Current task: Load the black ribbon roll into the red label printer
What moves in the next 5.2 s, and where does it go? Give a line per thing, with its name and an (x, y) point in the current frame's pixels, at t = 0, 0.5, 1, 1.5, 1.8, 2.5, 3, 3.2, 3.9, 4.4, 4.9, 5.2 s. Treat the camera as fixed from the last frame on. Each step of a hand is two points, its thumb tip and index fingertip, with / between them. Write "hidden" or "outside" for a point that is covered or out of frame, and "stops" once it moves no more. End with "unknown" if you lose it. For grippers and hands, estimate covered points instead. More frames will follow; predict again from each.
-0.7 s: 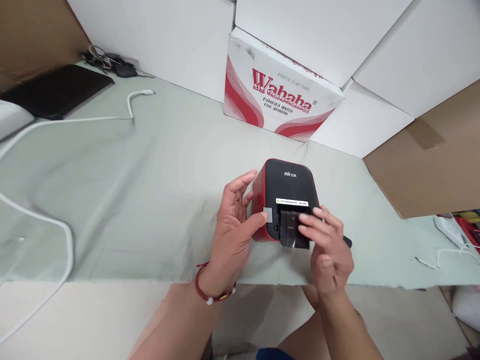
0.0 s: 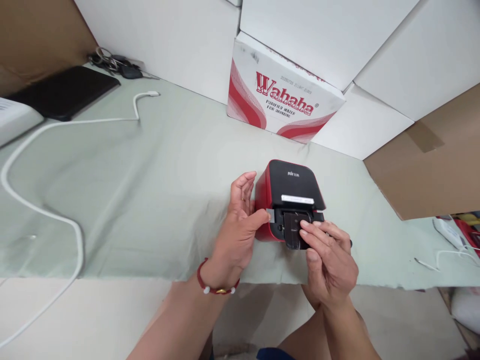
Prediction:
red label printer with black lid: (289, 201) (285, 197) (286, 196) (286, 196) (286, 196) (286, 196) (286, 196) (286, 196) (291, 191) (291, 200) (293, 201) (288, 201)
black ribbon roll: (295, 229) (291, 201) (288, 192) (324, 236) (304, 272) stops
black ribbon roll: (350, 243) (350, 243) (350, 243) (350, 243) (336, 244) (372, 275) (294, 191) (288, 187) (285, 199) (302, 212) (302, 212) (298, 225)
left hand: (267, 213)/(256, 175) (265, 205)/(256, 192) (247, 229)/(238, 222) (247, 221)/(235, 227) (250, 223)/(239, 225) (245, 221)/(240, 224) (277, 238)/(292, 224) (298, 244)/(304, 231) (296, 241)/(307, 234) (275, 231)/(283, 192) (271, 208)/(282, 188) (271, 206)/(260, 174)
right hand: (308, 250)/(299, 234) (299, 194)/(289, 192) (296, 198)/(288, 185) (327, 228)/(325, 220) (342, 231)/(339, 223) (370, 274)/(354, 255) (293, 193)/(286, 181) (288, 189)/(279, 177) (343, 167)/(332, 147) (329, 214)/(311, 204) (330, 214)/(312, 204) (319, 248)/(303, 225)

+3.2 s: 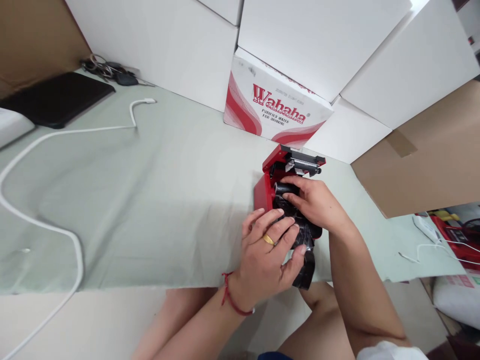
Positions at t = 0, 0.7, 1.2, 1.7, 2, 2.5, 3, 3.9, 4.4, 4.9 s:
red label printer with black lid: (285, 195) (290, 195) (291, 203) (292, 204) (288, 204) (290, 205) (289, 203) (286, 199) stops
black ribbon roll: (305, 272) (305, 272) (305, 272) (305, 272) (305, 272) (305, 272) (305, 272) (305, 272) (306, 254) (323, 209)
black ribbon roll: (288, 191) (286, 203) (301, 214) (301, 214) (297, 226) (296, 227) (289, 208) (343, 219) (332, 266) (332, 266)
left hand: (299, 243)/(304, 231) (296, 240)/(307, 233) (278, 232)/(284, 196) (273, 211)/(282, 192) (271, 210)/(261, 179) (276, 211)/(248, 169) (274, 212)/(255, 176) (253, 231)/(249, 223) (252, 228)/(243, 227) (253, 226)/(248, 224)
right hand: (286, 193)/(277, 182) (335, 172)/(324, 154) (324, 215)/(307, 206) (325, 214)/(309, 207) (318, 246)/(302, 226) (305, 248)/(295, 237) (313, 230)/(300, 229) (342, 224)/(334, 213) (312, 230)/(304, 221) (320, 209)/(312, 195)

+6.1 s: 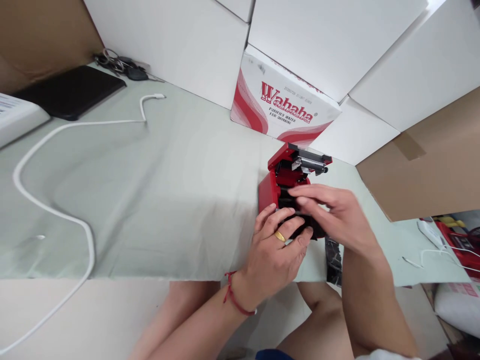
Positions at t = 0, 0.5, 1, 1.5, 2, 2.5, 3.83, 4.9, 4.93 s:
black ribbon roll: (291, 197) (289, 197) (306, 218) (306, 218) (306, 218) (305, 223) (294, 204) (313, 241) (313, 241)
black ribbon roll: (334, 259) (334, 259) (334, 259) (334, 259) (334, 259) (334, 259) (334, 259) (336, 238) (335, 239)
left hand: (301, 237)/(315, 231) (307, 237)/(319, 237) (289, 228)/(297, 191) (283, 213)/(293, 186) (277, 209)/(267, 184) (274, 208)/(258, 175) (274, 208)/(262, 190) (281, 191)/(270, 155) (283, 192)/(274, 157)
right hand: (301, 194)/(290, 189) (345, 168)/(330, 155) (325, 213)/(312, 200) (322, 214)/(310, 202) (314, 234)/(326, 210) (315, 230)/(313, 221) (293, 199)/(285, 193) (341, 233)/(333, 223) (340, 233)/(332, 223)

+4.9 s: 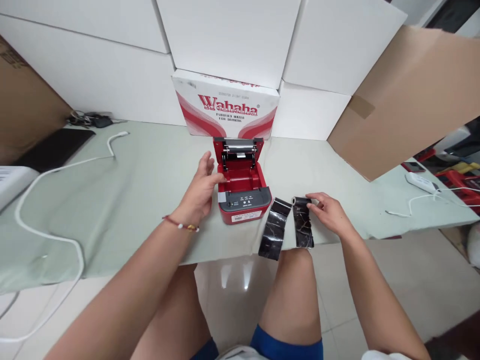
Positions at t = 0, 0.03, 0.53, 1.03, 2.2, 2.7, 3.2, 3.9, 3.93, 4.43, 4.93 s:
black ribbon roll: (302, 209) (302, 210) (306, 209) (252, 172) (234, 166) (243, 177) (253, 199) (246, 196) (246, 196) (246, 194) (247, 190)
left hand: (228, 179)/(217, 152) (231, 179)/(221, 153) (238, 171)/(232, 158) (236, 166)/(233, 157) (233, 149)/(241, 154) (221, 145)/(230, 147) unknown
right hand: (309, 203)/(304, 197) (308, 204)/(304, 198) (308, 205)/(305, 199) (261, 172)/(258, 166) (251, 175)/(242, 171) (250, 212)/(241, 203) (258, 216)/(247, 212) (258, 206)/(250, 207) (259, 206)/(250, 208) (261, 208)/(248, 202) (261, 207)/(248, 202)

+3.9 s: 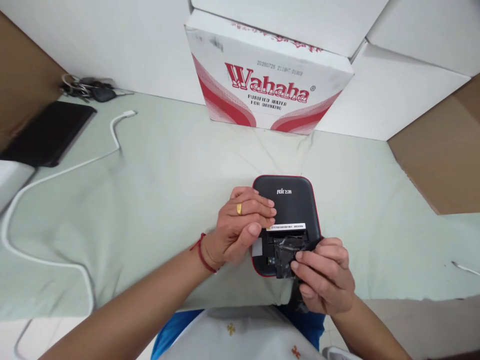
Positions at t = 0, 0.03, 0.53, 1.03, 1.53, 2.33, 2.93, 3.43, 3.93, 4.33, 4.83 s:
red label printer with black lid: (286, 225) (286, 225) (286, 223) (287, 222) (286, 217) (285, 216) (286, 214) (286, 213) (286, 213) (286, 214) (283, 217)
black ribbon roll: (316, 257) (316, 257) (316, 257) (316, 257) (316, 257) (316, 257) (330, 267) (287, 210) (278, 210) (272, 211) (272, 211)
black ribbon roll: (289, 254) (288, 254) (302, 271) (303, 262) (269, 236) (358, 254) (314, 276) stops
left hand: (262, 225)/(275, 230) (264, 227)/(275, 230) (269, 246)/(284, 209) (267, 245)/(260, 181) (265, 247)/(254, 169) (265, 238)/(262, 170) (265, 238)/(266, 172) unknown
right hand: (308, 284)/(290, 268) (308, 284)/(290, 268) (307, 275)/(290, 265) (308, 274)/(291, 265) (298, 215)/(287, 211) (367, 237)/(366, 227) (334, 263)/(321, 250) (292, 209)/(280, 194) (284, 206)/(276, 195) (326, 202)/(320, 199) (357, 184)/(349, 151)

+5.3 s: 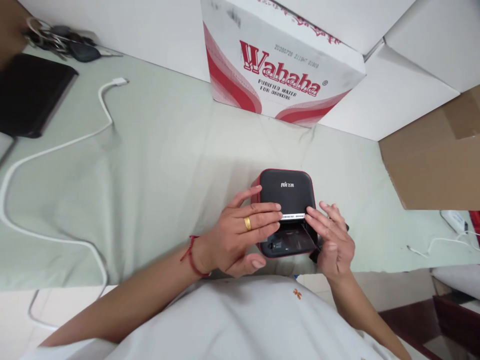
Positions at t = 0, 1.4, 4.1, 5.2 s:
left hand: (263, 264)/(289, 230) (262, 246)/(275, 218) (262, 237)/(257, 178) (262, 229)/(254, 169)
right hand: (328, 243)/(307, 217) (316, 264)/(303, 230) (275, 300)/(269, 290) (309, 240)/(296, 226)

